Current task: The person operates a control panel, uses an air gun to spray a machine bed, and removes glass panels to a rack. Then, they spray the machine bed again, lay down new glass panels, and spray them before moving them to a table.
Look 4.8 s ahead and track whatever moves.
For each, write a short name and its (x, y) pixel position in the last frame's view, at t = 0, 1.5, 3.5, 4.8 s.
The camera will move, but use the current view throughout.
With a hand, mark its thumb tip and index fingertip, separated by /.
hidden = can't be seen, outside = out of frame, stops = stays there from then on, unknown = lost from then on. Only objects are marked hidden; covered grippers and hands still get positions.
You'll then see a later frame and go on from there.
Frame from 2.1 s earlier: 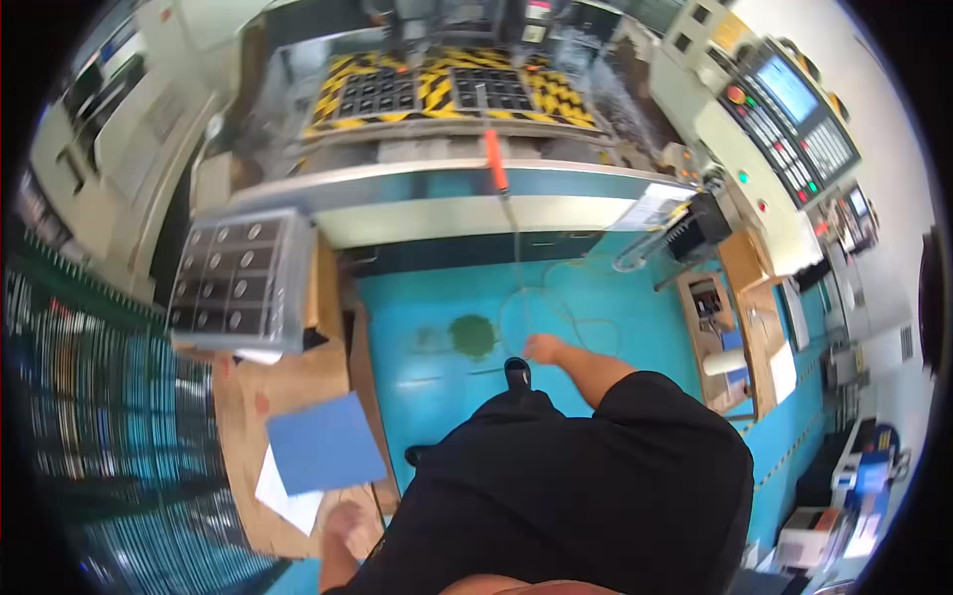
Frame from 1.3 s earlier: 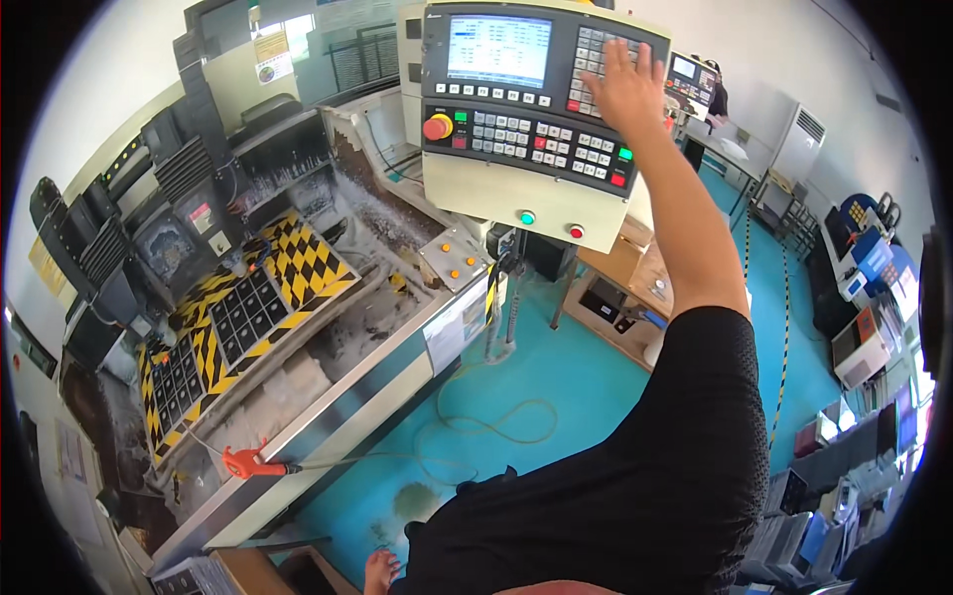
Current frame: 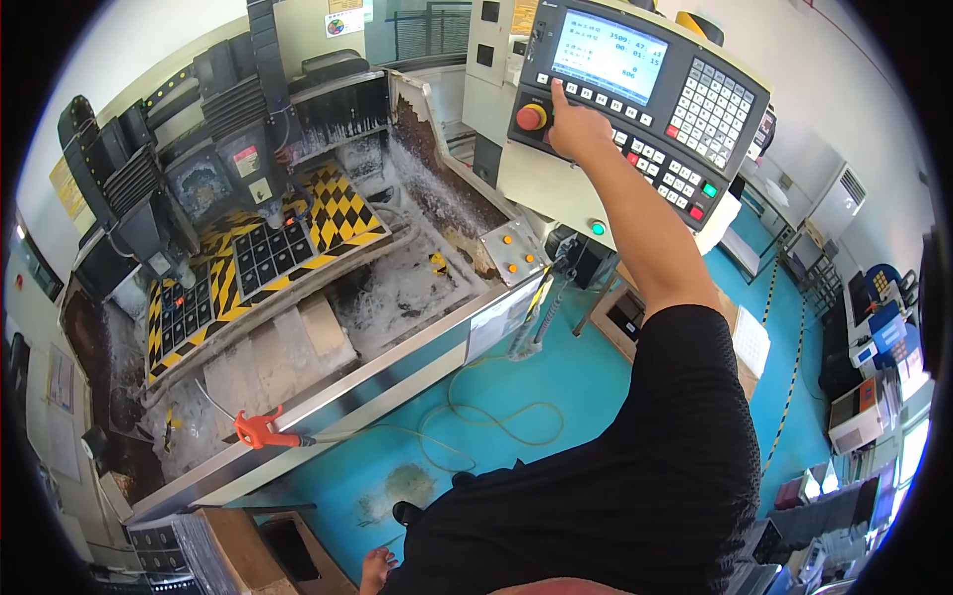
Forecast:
orange air gun: (264, 431) (264, 431) (264, 431) (458, 501)
left hand: (379, 552)/(382, 552) (387, 533)/(382, 526) (387, 560)/(389, 561) (205, 561)/(178, 554)
right hand: (563, 130)/(562, 83) (672, 122)/(697, 91) (491, 456)/(492, 457) (447, 517)/(470, 514)

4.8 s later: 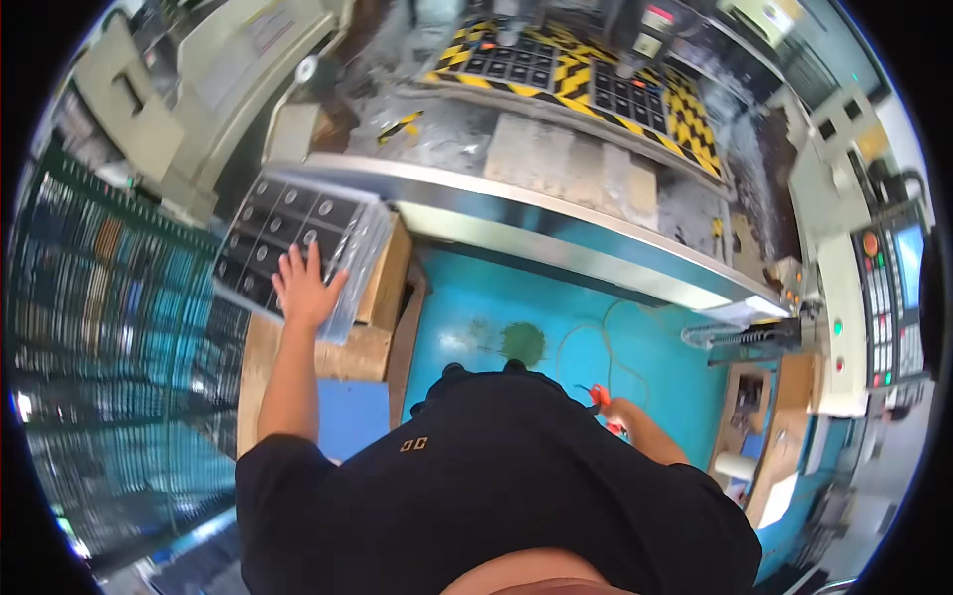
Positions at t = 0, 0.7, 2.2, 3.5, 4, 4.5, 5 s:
orange air gun: (603, 402) (590, 382) (601, 381) (718, 262) (712, 260) (710, 260) hidden
right hand: (593, 407)/(606, 420) (583, 397)/(596, 406) (594, 401)/(596, 392) (688, 269)/(718, 255) stops

